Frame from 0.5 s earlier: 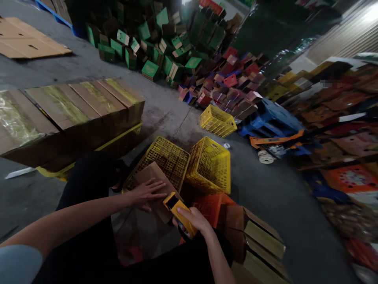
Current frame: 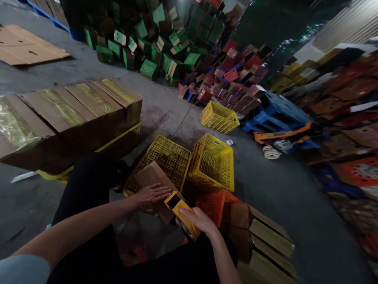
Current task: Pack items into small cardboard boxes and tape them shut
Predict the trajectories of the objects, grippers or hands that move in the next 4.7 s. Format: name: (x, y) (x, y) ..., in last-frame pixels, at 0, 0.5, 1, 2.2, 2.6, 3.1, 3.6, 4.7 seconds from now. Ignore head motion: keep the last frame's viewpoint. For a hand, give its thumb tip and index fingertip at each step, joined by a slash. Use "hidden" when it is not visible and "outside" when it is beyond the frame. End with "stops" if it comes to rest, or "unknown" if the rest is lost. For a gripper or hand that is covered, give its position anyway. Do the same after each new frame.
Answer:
yellow tape dispenser: (182, 215) (183, 215) (184, 216) (193, 228) (192, 227) (196, 235) (197, 236) (200, 230)
left hand: (158, 212)/(172, 194) (156, 208)/(171, 191) (160, 215)/(175, 196) (162, 222)/(178, 201) (163, 227)/(180, 206) (163, 226)/(180, 206) (163, 228)/(180, 209) (148, 165)/(144, 175)

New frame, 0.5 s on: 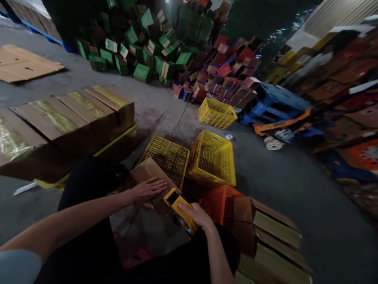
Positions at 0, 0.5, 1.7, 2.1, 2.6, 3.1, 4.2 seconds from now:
yellow tape dispenser: (182, 212) (183, 212) (192, 224) (191, 224) (196, 231) (197, 232) (198, 225)
left hand: (154, 207)/(168, 189) (158, 213)/(172, 194) (161, 221)/(175, 198) (162, 226)/(178, 203) (162, 225)/(178, 203) (162, 227)/(179, 206) (144, 165)/(142, 175)

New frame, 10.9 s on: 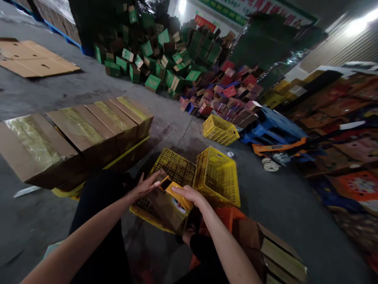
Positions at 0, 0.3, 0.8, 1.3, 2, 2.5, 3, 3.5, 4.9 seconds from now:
yellow tape dispenser: (177, 195) (176, 196) (175, 196) (179, 202) (180, 203) (181, 207) (182, 207) (185, 212) (188, 221)
left hand: (160, 183)/(162, 171) (162, 198)/(164, 178) (162, 201)/(164, 179) (163, 203)/(165, 182) (164, 207)/(167, 184) (167, 209)/(169, 186) (168, 211)/(170, 187) (168, 214)/(171, 189) (169, 224)/(176, 198)
right hand: (172, 188)/(175, 199) (172, 189)/(175, 199) (171, 188)/(175, 199) (175, 194)/(177, 205) (178, 197)/(180, 208) (178, 199)/(181, 211) (180, 201)/(183, 213) (182, 205)/(184, 216) (184, 213)/(187, 226)

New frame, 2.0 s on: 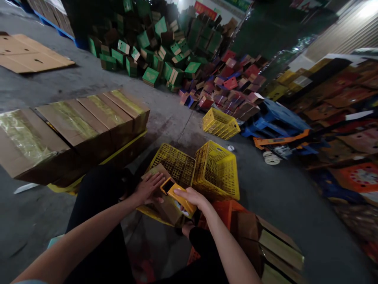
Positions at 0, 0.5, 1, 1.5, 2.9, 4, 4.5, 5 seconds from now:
yellow tape dispenser: (178, 196) (179, 201) (180, 200) (183, 205) (186, 214) (189, 220) (190, 222) (191, 225)
left hand: (163, 201)/(165, 178) (165, 203)/(167, 181) (166, 204)/(168, 181) (166, 207)/(169, 183) (167, 217)/(175, 192) (167, 218)/(176, 196) (166, 217)/(180, 199) (167, 221)/(179, 198)
right hand: (176, 190)/(178, 201) (176, 193)/(179, 204) (178, 195)/(181, 206) (180, 199)/(182, 210) (183, 206)/(185, 219) (186, 212)/(187, 225) unknown

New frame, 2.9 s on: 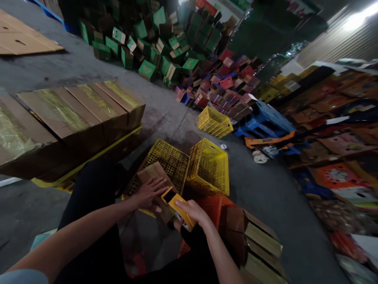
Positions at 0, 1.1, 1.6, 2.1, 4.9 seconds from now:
yellow tape dispenser: (179, 208) (181, 213) (182, 216) (183, 218) (176, 218)
small brown cardboard box: (158, 191) (157, 192) (157, 191) (162, 192) (161, 183)
left hand: (160, 211)/(168, 186) (160, 212)/(169, 191) (159, 211)/(174, 194) (160, 215)/(173, 193) (157, 215)/(173, 197)

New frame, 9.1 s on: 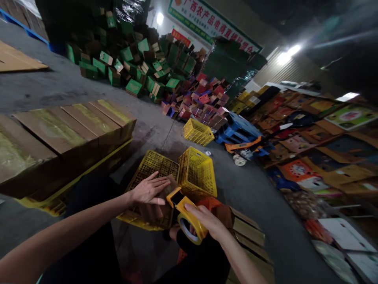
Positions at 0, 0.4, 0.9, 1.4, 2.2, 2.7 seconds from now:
yellow tape dispenser: (187, 215) (190, 218) (194, 228) (190, 231) (189, 228) (193, 234)
small brown cardboard box: (158, 200) (162, 201) (165, 197) (165, 202) (172, 195) (176, 195)
left hand: (165, 204)/(172, 182) (166, 223)/(180, 193) (168, 212)/(179, 193) (164, 222)/(180, 200) (166, 223)/(185, 202) (167, 226)/(188, 206)
right hand: (186, 203)/(186, 216) (187, 206)/(187, 220) (193, 215)/(193, 227) (192, 222)/(191, 231) (191, 222)/(189, 232) (194, 228)/(188, 239)

